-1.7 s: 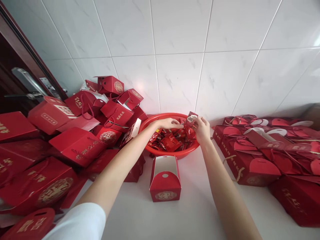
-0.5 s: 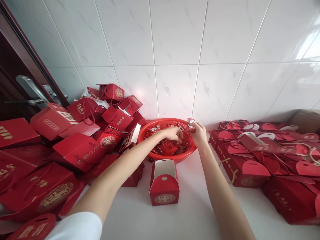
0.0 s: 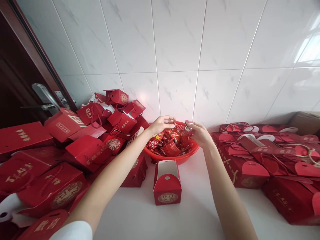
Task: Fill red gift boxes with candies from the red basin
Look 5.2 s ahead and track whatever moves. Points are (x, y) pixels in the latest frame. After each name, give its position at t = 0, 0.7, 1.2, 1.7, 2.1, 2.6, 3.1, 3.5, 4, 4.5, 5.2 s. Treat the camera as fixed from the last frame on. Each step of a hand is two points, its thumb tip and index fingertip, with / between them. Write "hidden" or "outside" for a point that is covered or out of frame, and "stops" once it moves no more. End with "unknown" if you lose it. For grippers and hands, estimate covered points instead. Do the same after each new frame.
bunch of wrapped candies: (189, 127) (188, 128) (193, 125) (187, 127) (196, 125) (197, 124) (193, 126) (189, 128) (195, 125) stops
left hand: (177, 128)/(176, 122) (181, 134)/(182, 131) (181, 149)/(184, 146) (181, 130)/(184, 126) (183, 149)/(188, 146) (177, 142)/(180, 144) (178, 130)/(179, 128) (185, 120)/(181, 120) (177, 153)/(182, 153) (178, 148)/(184, 148) (179, 149)/(184, 152)
right hand: (187, 123)/(186, 123) (185, 122)/(185, 123) (190, 118)/(190, 120) (184, 124)/(186, 125) (192, 119)/(196, 122) (193, 118)/(196, 120) (190, 120)/(190, 123) (187, 121)/(187, 123) (196, 118)/(197, 121) stops

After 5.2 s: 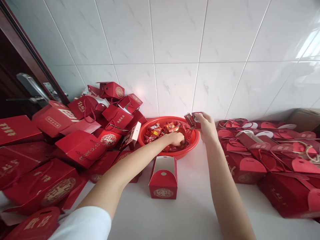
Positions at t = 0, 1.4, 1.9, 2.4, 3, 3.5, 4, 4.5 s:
small red gift box with gold emblem: (163, 179) (163, 179) (163, 179) (163, 181) (170, 182) stops
bunch of wrapped candies: (193, 121) (189, 122) (178, 126) (172, 142) (172, 150) (171, 154) (176, 160) (166, 169)
left hand: (177, 145)/(181, 148) (181, 118)/(179, 120) (175, 124)/(170, 121) (160, 165)/(153, 172) (167, 188)/(167, 163) (167, 188)/(167, 169) (165, 188)/(169, 158) (164, 189)/(167, 168)
right hand: (194, 113)/(194, 117) (189, 115)/(189, 117) (178, 119)/(179, 122) (168, 138)/(173, 141) (165, 147)/(169, 151) (162, 158)/(167, 159) (172, 168)/(179, 167) (161, 174)/(165, 176)

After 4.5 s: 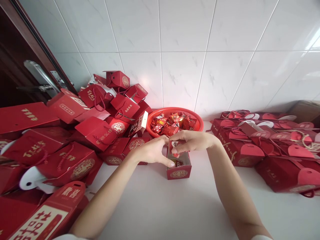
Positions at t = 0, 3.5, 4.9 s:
small red gift box with gold emblem: (178, 163) (186, 165) (189, 162)
bunch of wrapped candies: (177, 149) (189, 162) hidden
left hand: (174, 166)/(175, 151) (190, 167)/(187, 142) (188, 163)/(186, 152)
right hand: (173, 152)/(176, 155) (194, 155)/(194, 158) (186, 166)/(188, 151)

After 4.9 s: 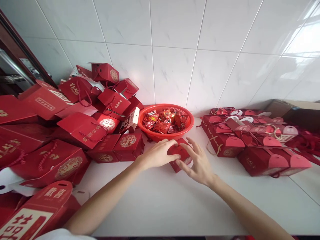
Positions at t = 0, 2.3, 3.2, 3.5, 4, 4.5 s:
gift box with cartoon wedding couple: (130, 121) (130, 121) (130, 117) (168, 122) (176, 149) (168, 154)
left hand: (179, 156)/(178, 147) (186, 167)/(188, 167) (139, 98)/(141, 102) (165, 98)/(164, 100) (175, 130)/(177, 129) (171, 132)/(175, 131)

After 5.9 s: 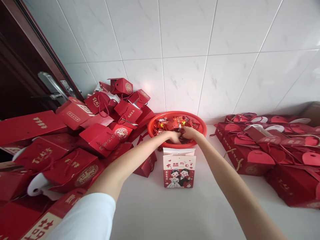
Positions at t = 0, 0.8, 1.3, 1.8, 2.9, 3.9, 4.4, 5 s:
bunch of wrapped candies: (181, 133) (185, 121) (183, 119) (185, 120) hidden (190, 121) stops
left hand: (182, 144)/(186, 138) (185, 135)/(183, 131) (185, 119)/(184, 120) (176, 120)/(177, 116) (172, 121)/(174, 116) (179, 120)/(183, 118) (180, 133)/(183, 128) (178, 117)/(179, 116)
right hand: (179, 135)/(181, 133) (186, 119)/(186, 119) (179, 120)/(183, 121) (183, 122)/(187, 120) unknown

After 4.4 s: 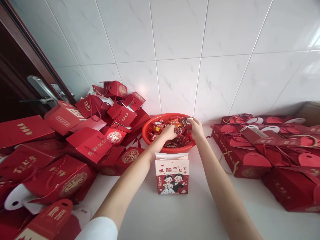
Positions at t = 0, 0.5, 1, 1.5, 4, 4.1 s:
left hand: (176, 136)/(178, 131) (173, 120)/(174, 119) (176, 122)/(176, 118) unknown

